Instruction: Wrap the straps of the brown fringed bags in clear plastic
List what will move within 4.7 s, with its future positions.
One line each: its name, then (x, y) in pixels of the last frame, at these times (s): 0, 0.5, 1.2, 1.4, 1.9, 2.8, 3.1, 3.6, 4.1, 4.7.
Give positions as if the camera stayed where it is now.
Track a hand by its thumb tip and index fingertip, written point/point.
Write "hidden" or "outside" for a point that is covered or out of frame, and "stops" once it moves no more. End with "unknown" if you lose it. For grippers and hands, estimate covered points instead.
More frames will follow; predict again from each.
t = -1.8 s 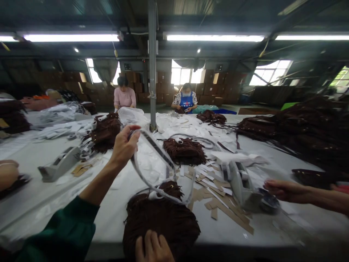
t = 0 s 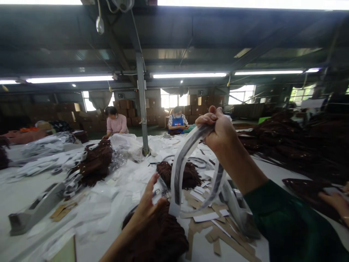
long plastic-wrapped bag strap: (196, 153) (156, 182) (164, 224) (167, 222) (162, 232) (160, 220) (153, 218) (164, 227) (158, 222) (161, 217)
left hand: (164, 201)/(160, 179) (125, 187)/(124, 197) (165, 219)/(153, 234) (154, 219)/(149, 228) (127, 219)/(146, 211) (156, 196)/(152, 207) (144, 188)/(145, 201) (165, 221)/(166, 217) (150, 212)/(154, 217) (161, 196)/(160, 194)
right hand: (221, 106)/(216, 108) (182, 180)/(183, 195) (169, 206)/(180, 220) (176, 213)/(178, 216) (186, 217)/(195, 231) (163, 217)/(170, 224) (150, 239)/(154, 219) (162, 227)/(165, 232) (157, 224)/(159, 222) (158, 222)/(163, 218)

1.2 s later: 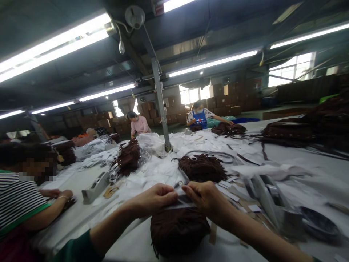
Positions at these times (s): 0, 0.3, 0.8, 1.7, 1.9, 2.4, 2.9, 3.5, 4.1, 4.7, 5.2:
long plastic-wrapped bag strap: (181, 199) (183, 198) (181, 208) (180, 200) (174, 198) (183, 206) (179, 203) (181, 198) (171, 188) (173, 189) (176, 188)
left hand: (180, 194)/(173, 206) (172, 194)/(169, 202) (153, 193)/(167, 192) (175, 181)/(173, 190) (165, 174)/(167, 185) (183, 200)/(186, 200) (171, 193)/(175, 199) (179, 180)/(179, 180) (159, 167)/(162, 172) (157, 170)/(164, 176) (160, 170)/(166, 178)
right hand: (184, 186)/(196, 200) (190, 190)/(193, 196) (202, 199)/(212, 213) (181, 197)/(189, 205) (172, 214)/(175, 199) (181, 205)/(184, 210) (178, 204)/(180, 204) (178, 202)/(183, 201) (168, 200)/(175, 193) (172, 198)/(178, 197) (173, 203)/(181, 196)

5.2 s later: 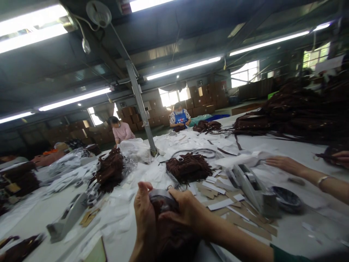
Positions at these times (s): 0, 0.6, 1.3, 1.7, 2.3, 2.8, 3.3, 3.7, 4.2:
long plastic-wrapped bag strap: (162, 199) (165, 200) (173, 204) (177, 211) (170, 208) (163, 204) (169, 204) (163, 196) (167, 193)
left hand: (142, 182)/(151, 188) (147, 182)/(154, 186) (162, 197)/(161, 201) (176, 203)/(176, 197) (156, 189)/(161, 190) (149, 186)/(154, 190) (167, 193)/(168, 191) (150, 181)/(151, 185) unknown
right hand: (161, 217)/(169, 205) (168, 209)/(174, 206) (176, 218)/(181, 204) (175, 222)/(175, 215) (170, 211)/(174, 213) (163, 218)/(170, 210) (170, 213)/(174, 208) (164, 212)/(169, 204) (170, 205)/(172, 199)

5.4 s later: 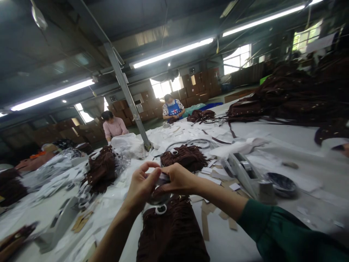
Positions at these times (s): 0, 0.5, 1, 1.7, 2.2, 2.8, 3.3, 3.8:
brown fringed bag: (172, 233) (172, 233) (172, 233) (172, 233) (178, 241) (179, 244) stops
long plastic-wrapped bag strap: (160, 187) (167, 179) (171, 184) (170, 184) (167, 202) (173, 215) (176, 219) (173, 211)
left hand: (161, 170)/(158, 169) (169, 164)/(167, 165) (174, 171)/(173, 172) (167, 178)/(168, 186) (162, 196)/(161, 206) (178, 215)/(176, 221) (173, 218)/(178, 221) (165, 214)/(168, 215)
right hand: (156, 194)/(160, 186) (163, 186)/(169, 181) (171, 187)/(173, 184) (172, 181)/(175, 170) (188, 237)/(190, 245) (172, 205)/(175, 208) (180, 197)/(181, 204) unknown

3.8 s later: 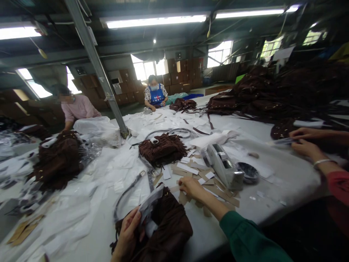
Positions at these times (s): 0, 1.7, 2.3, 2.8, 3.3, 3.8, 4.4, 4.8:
long plastic-wrapped bag strap: (151, 206) (148, 204) (152, 211) (150, 217) (150, 215) (145, 216) (145, 223) (151, 220)
small white cardboard strip: hidden (138, 205) (141, 206) (145, 210) (150, 217) (143, 213) (144, 215) hidden

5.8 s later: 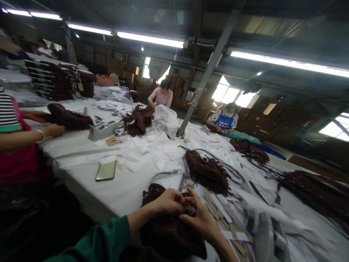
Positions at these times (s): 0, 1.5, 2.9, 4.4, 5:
long plastic-wrapped bag strap: (184, 207) (185, 215) (185, 217) (195, 214) (187, 215)
small white cardboard strip: hidden (185, 209) (182, 210) (193, 219) (186, 209)
left hand: (184, 210)/(184, 205) (188, 209)/(186, 212) (182, 209)/(179, 215) (193, 219)/(188, 222) (185, 202)/(186, 206)
right hand: (184, 210)/(185, 189) (189, 217)/(185, 203) outside (196, 222)/(192, 236) (188, 213)/(191, 234)

